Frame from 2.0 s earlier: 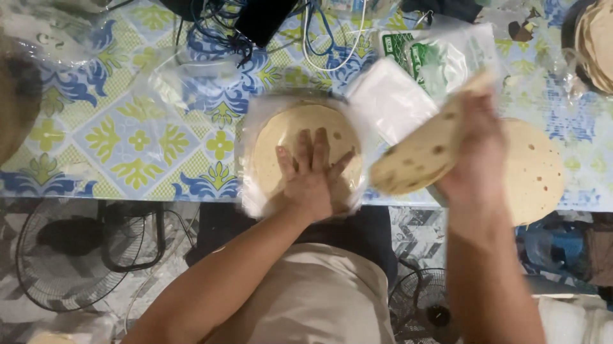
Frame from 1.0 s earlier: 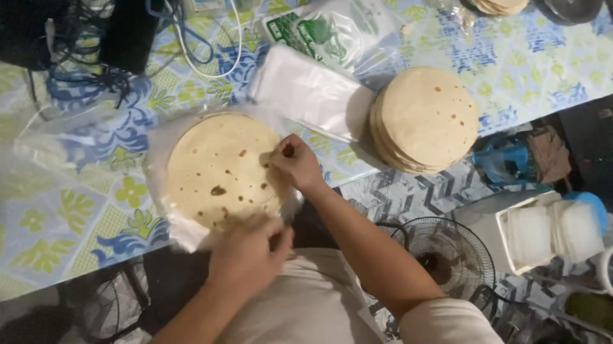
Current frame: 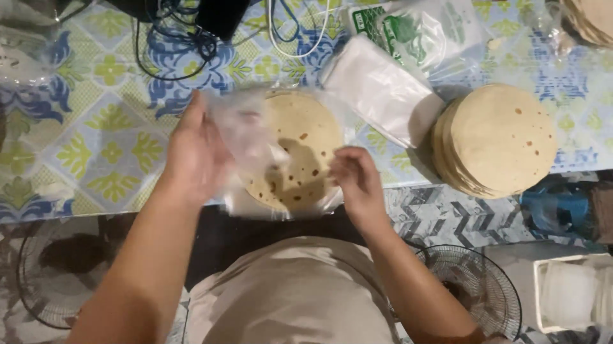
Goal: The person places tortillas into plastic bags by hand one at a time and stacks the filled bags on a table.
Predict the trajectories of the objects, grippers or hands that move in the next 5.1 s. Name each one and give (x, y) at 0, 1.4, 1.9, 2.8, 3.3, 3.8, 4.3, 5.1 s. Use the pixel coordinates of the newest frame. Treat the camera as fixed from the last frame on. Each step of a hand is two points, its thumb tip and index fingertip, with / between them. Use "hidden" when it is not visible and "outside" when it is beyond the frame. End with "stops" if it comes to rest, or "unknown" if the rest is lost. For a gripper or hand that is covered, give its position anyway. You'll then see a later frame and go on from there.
clear plastic sheet: (244, 129) (285, 150) (287, 156) (288, 151) (288, 151) hidden hidden hidden
pale tortilla with small spots: (503, 139) (503, 139) (503, 139) (514, 142) outside (276, 142) (290, 155) (282, 155)
left hand: (193, 107)/(225, 121) (245, 167)/(223, 144) (274, 169)/(274, 137) (334, 201)/(321, 140) (334, 200)/(320, 139) (329, 192)/(318, 151) (277, 213)/(269, 186) (238, 160)/(224, 154)
right hand: (341, 166)/(343, 151) (335, 140)/(352, 115) (330, 145)/(355, 121) (469, 136)/(471, 138) (577, 130)/(569, 128) (372, 115)/(346, 106) (341, 143)/(346, 146) (385, 120)/(391, 118)

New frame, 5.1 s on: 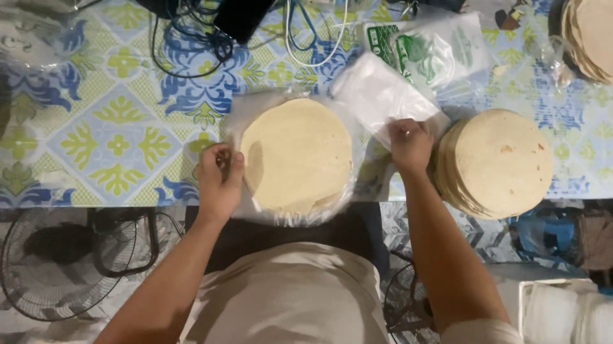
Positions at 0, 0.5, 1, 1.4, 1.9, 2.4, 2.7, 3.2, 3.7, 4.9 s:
translucent plastic bag sheet: (386, 99) (369, 122) (292, 172) (279, 171) (301, 163) (336, 147) (320, 126) (298, 153) (294, 157) (291, 157)
left hand: (240, 157)/(226, 150) (287, 182)/(287, 174) (263, 200)/(266, 203) (253, 151)/(238, 166) (238, 158)/(236, 150) (252, 100)/(222, 67) (278, 128)/(260, 93) (254, 169)/(247, 143) (261, 184)/(267, 161) (324, 217)/(313, 152)
right hand: (389, 125)/(395, 124) (373, 152)/(369, 155) (304, 205)/(301, 192) (350, 178)/(349, 180) (378, 171)/(358, 159) (439, 145)/(404, 130) (397, 129)/(367, 127) (355, 165)/(367, 149) (346, 180)/(364, 163) (423, 153)/(437, 136)

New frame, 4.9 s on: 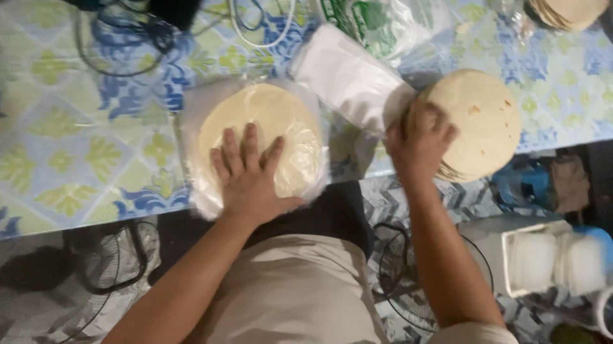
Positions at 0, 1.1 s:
right hand: (393, 128)/(406, 109) (434, 124)/(442, 124)

